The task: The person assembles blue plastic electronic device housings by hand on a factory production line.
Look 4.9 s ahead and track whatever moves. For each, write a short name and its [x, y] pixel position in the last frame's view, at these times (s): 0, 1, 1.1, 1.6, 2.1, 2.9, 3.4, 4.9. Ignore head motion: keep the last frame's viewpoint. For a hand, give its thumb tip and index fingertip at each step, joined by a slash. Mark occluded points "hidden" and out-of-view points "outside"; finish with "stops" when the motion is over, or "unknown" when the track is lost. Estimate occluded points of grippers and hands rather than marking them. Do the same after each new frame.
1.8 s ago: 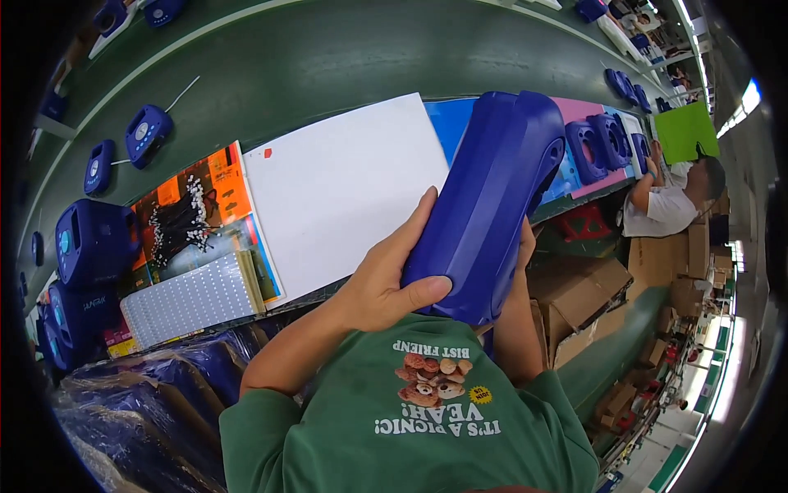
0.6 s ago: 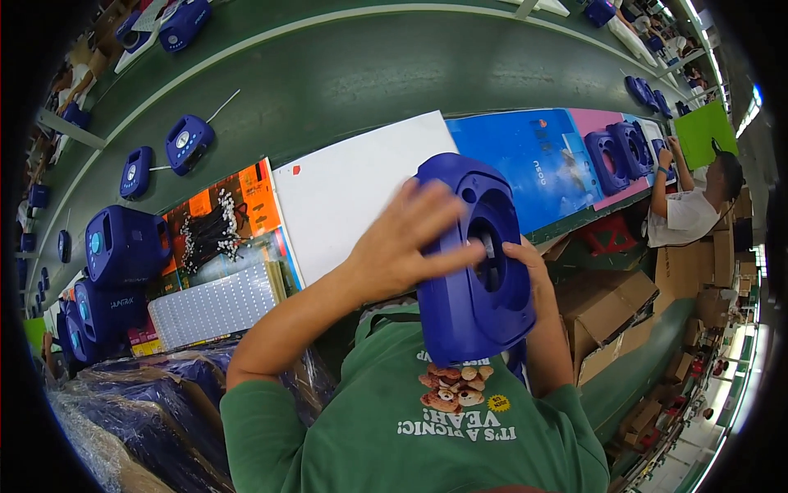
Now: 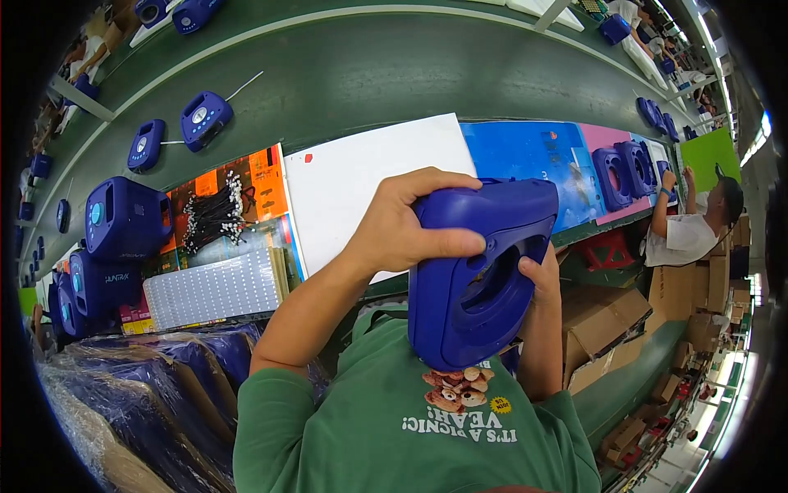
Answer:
blue plastic housing: [480, 269] [430, 232] [431, 232] [454, 202] [561, 181] [588, 161] hidden hidden
left hand: [475, 252]/[476, 186] [390, 233]/[400, 204] [387, 229]/[408, 208] [423, 231]/[386, 189] [414, 276]/[404, 258] [385, 340]/[371, 325] [412, 441]/[392, 436] outside
right hand: [525, 257]/[518, 211] [518, 231]/[509, 198] [519, 257]/[490, 230] [494, 213]/[494, 178] [579, 177]/[588, 171] [567, 161]/[583, 151] [314, 246]/[300, 195] outside

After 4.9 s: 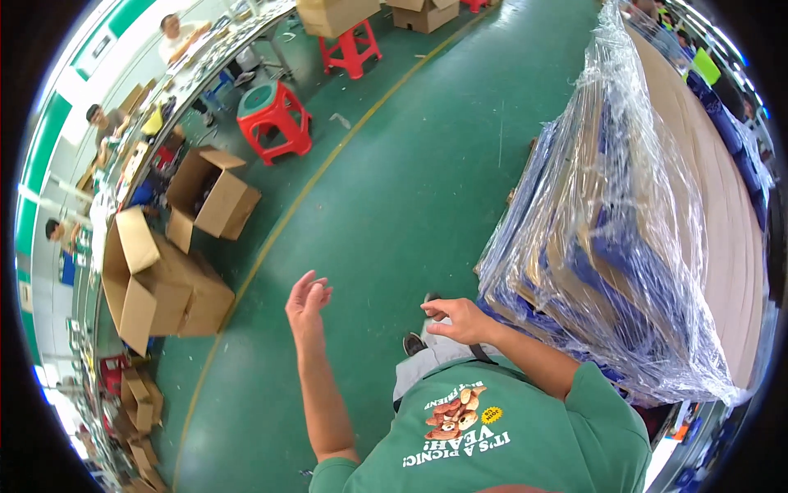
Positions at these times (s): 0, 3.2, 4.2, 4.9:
blue plastic housing: hidden hidden [731, 126] [754, 177]
clear plastic stretch wrap: [609, 246] [609, 246] [734, 126] [741, 130]
left hand: [320, 284]/[316, 271] [626, 29]/[633, 32] [704, 109]/[719, 115] [702, 108]/[716, 112]
right hand: [428, 328]/[424, 305] [714, 90]/[726, 97] [705, 119]/[719, 121] [741, 184]/[754, 197]

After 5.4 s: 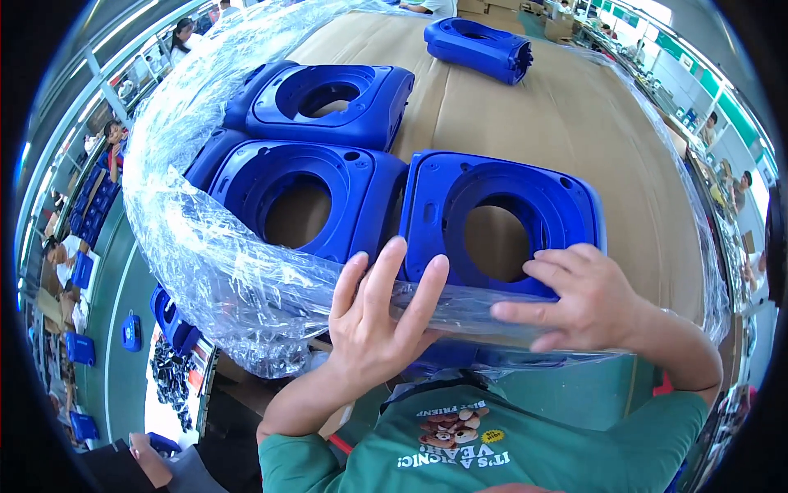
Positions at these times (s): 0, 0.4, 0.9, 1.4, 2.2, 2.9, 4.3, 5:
blue plastic housing: [502, 228] [509, 250] [543, 94] [536, 41] stops
blue plastic housing: [327, 105] [327, 105] [327, 105] [326, 95] [435, 29] [429, 37] stops
blue plastic housing: [305, 207] [305, 207] [305, 207] [305, 207] [305, 207] [487, 163] [509, 74] [509, 74]
blue plastic housing: [255, 90] [255, 90] [255, 90] [255, 90] [255, 90] [255, 90] [287, 89] [362, 39]
clear plastic stretch wrap: [203, 253] [186, 254] [179, 259] [173, 249] [166, 182] [164, 167] [163, 192] [159, 187]
left hand: [428, 317]/[434, 262] [407, 379]/[411, 346] [415, 376]/[394, 338] [372, 324]/[301, 266] [317, 304]/[236, 264] [268, 276]/[236, 253] [251, 300]/[218, 268] [271, 302]/[243, 271]
right hand: [535, 345]/[505, 301] [544, 327]/[534, 251] [548, 126]/[547, 86] [320, 143]/[312, 111] [376, 46]/[379, 29] [520, 239]/[509, 188] [281, 130]/[260, 111] [251, 103]/[262, 105]

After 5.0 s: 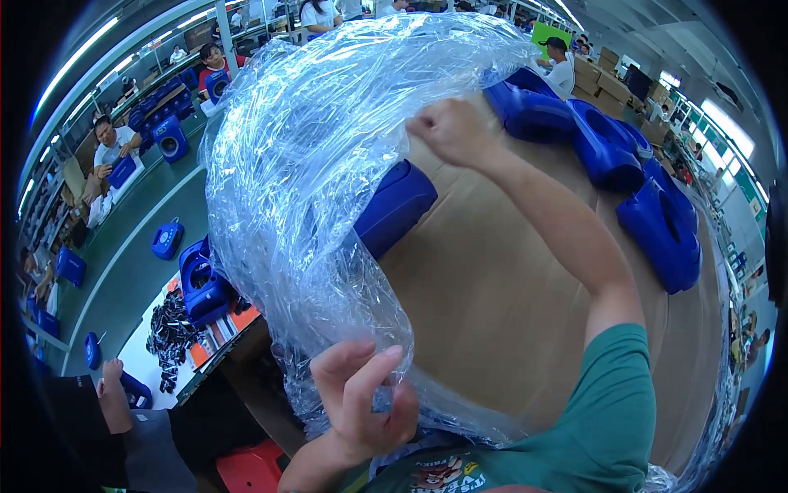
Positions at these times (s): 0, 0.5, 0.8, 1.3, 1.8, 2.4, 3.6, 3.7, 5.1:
blue plastic housing: [394, 207] [399, 201] [428, 213] [628, 273] [653, 282] [650, 226] [659, 236] [663, 239] [654, 233]
clear plastic stretch wrap: [308, 191] [268, 269] [260, 288] [283, 316] [360, 192] [363, 162] [386, 156] [387, 155] [702, 343]
left hand: [392, 379]/[389, 351] [400, 374]/[408, 352] [406, 373]/[426, 350] [374, 392]/[383, 367] [411, 259]/[394, 212] [343, 190]/[311, 196] [396, 208]/[370, 165] [396, 206]/[371, 165] [606, 168]/[573, 166]
right hand: [418, 118]/[425, 125] [370, 117]/[359, 122] [402, 167]/[398, 147] [653, 281]/[646, 240] [636, 324]/[651, 273] [626, 223]/[638, 198] [640, 256]/[665, 207] [642, 257]/[671, 208] outside

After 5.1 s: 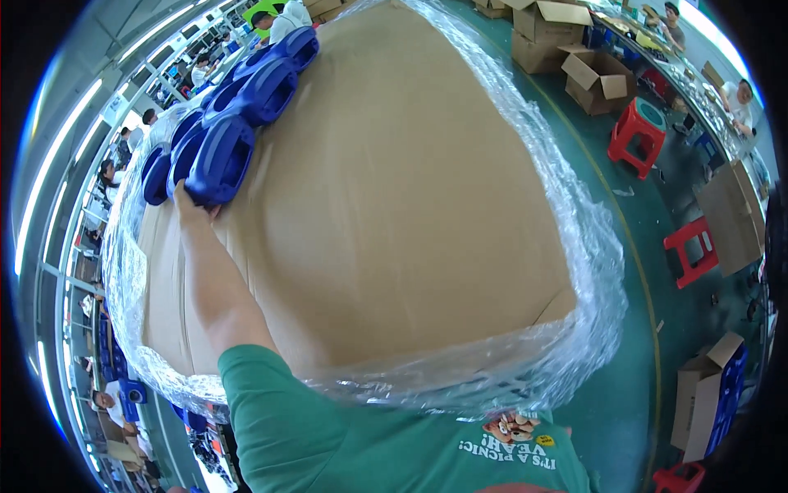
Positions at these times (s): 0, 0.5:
blue plastic housing: [218, 160] [67, 156]
right hand: [560, 417]/[562, 420] [600, 230]/[598, 226]

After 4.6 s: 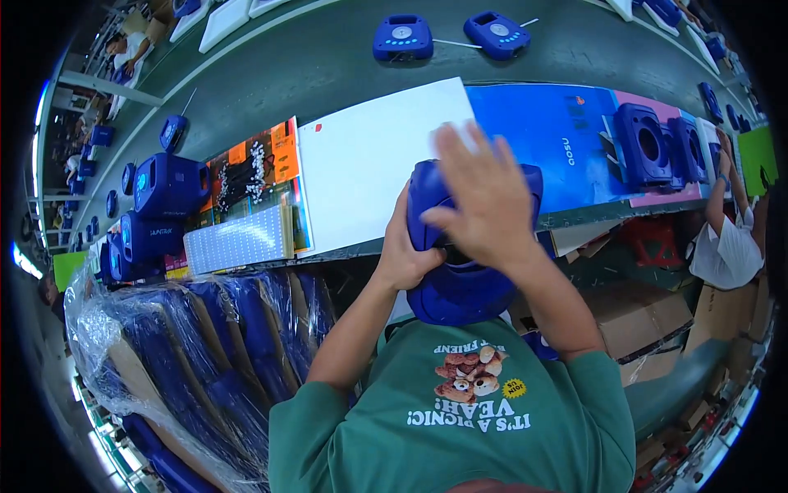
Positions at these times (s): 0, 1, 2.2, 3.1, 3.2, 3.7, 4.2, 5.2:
blue plastic housing: [468, 240] [441, 188] [417, 165] [413, 154] [404, 155] [398, 150] [440, 161] [423, 145]
left hand: [444, 247]/[418, 174] [390, 159]/[383, 119] [376, 145]/[413, 149] [373, 148]/[396, 149] [370, 149]/[394, 148] [357, 151]/[357, 129] [395, 174]/[401, 144] [380, 180]/[375, 132]
right hand: [435, 208]/[455, 133] [484, 181]/[454, 180] [448, 156]/[455, 122] [484, 119]/[463, 116] [474, 122]/[455, 113] [471, 152]/[463, 128] [498, 156]/[469, 126] [491, 167]/[498, 126]

